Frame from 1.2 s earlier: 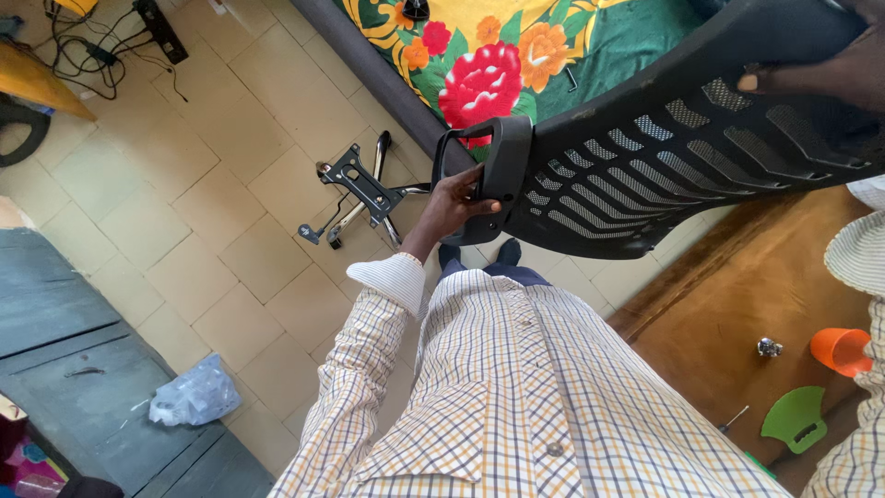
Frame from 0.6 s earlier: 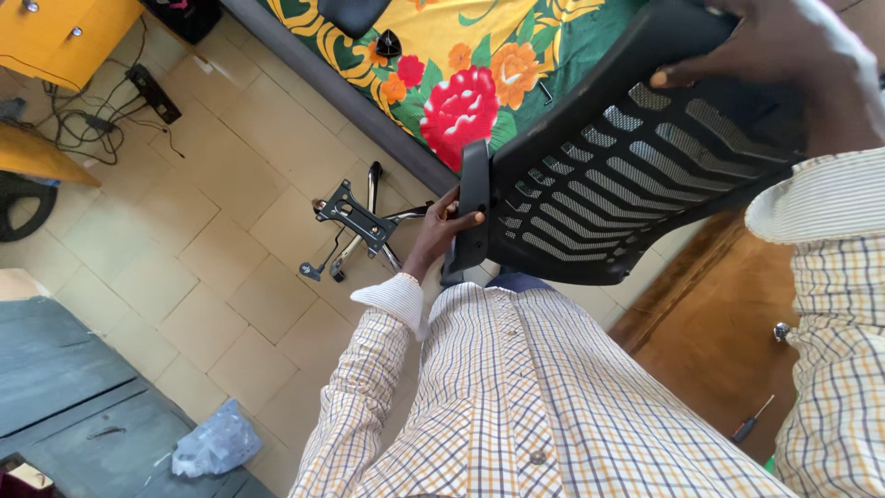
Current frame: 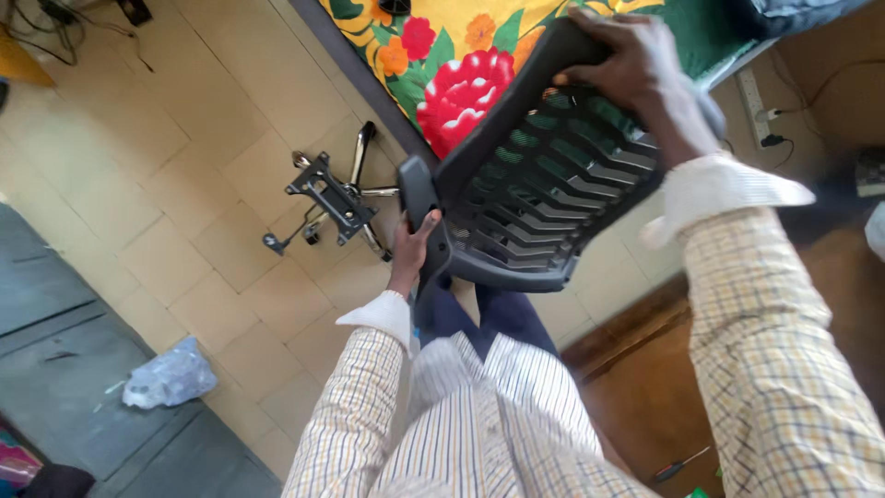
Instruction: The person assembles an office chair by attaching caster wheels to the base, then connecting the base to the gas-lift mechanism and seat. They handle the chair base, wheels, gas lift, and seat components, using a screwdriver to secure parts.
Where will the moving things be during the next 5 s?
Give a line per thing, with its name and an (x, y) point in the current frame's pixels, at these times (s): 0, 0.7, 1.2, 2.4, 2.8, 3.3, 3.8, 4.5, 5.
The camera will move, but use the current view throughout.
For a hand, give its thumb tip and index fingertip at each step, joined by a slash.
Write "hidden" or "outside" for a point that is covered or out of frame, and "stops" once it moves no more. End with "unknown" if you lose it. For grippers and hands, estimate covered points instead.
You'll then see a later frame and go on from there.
black slatted mesh chair backrest: (564, 166) (578, 106) (540, 162) (526, 198) (575, 204) (575, 204) (575, 204) (575, 204) (568, 243)
black plastic chair armrest: (422, 214) (449, 240) (455, 271) (466, 287) (473, 287) (474, 284) (499, 281) (485, 283) (483, 294)
left hand: (438, 218)/(431, 208) (449, 219)/(444, 220) (454, 256)/(452, 254) (459, 275)/(460, 271) (473, 277)/(469, 270) (483, 280)/(481, 278) (499, 282)/(501, 280) (486, 281)/(483, 276) (491, 284)/(482, 282)
right hand: (565, 81)/(574, 11) (611, 183)/(637, 163) (602, 254)/(638, 256) (565, 265)/(565, 263) (526, 303)/(530, 290) (499, 333)/(499, 322) (494, 328)/(503, 321) (486, 334)/(496, 325) (557, 265)/(551, 264)

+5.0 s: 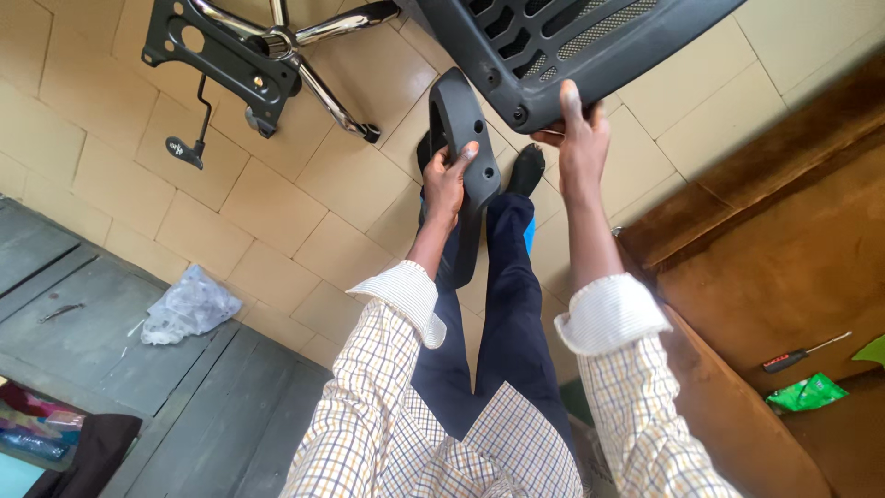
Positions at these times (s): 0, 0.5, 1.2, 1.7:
black slatted mesh chair backrest: (567, 25) (542, 12) outside outside
black plastic chair armrest: (467, 163) (485, 174) (476, 185) (462, 166)
left hand: (474, 147)/(465, 146) (469, 142)/(475, 144) (456, 140)/(467, 133) (446, 151)/(457, 145)
right hand: (571, 92)/(563, 93) (539, 116)/(537, 117) (539, 124)/(535, 123) (545, 111)/(544, 110)

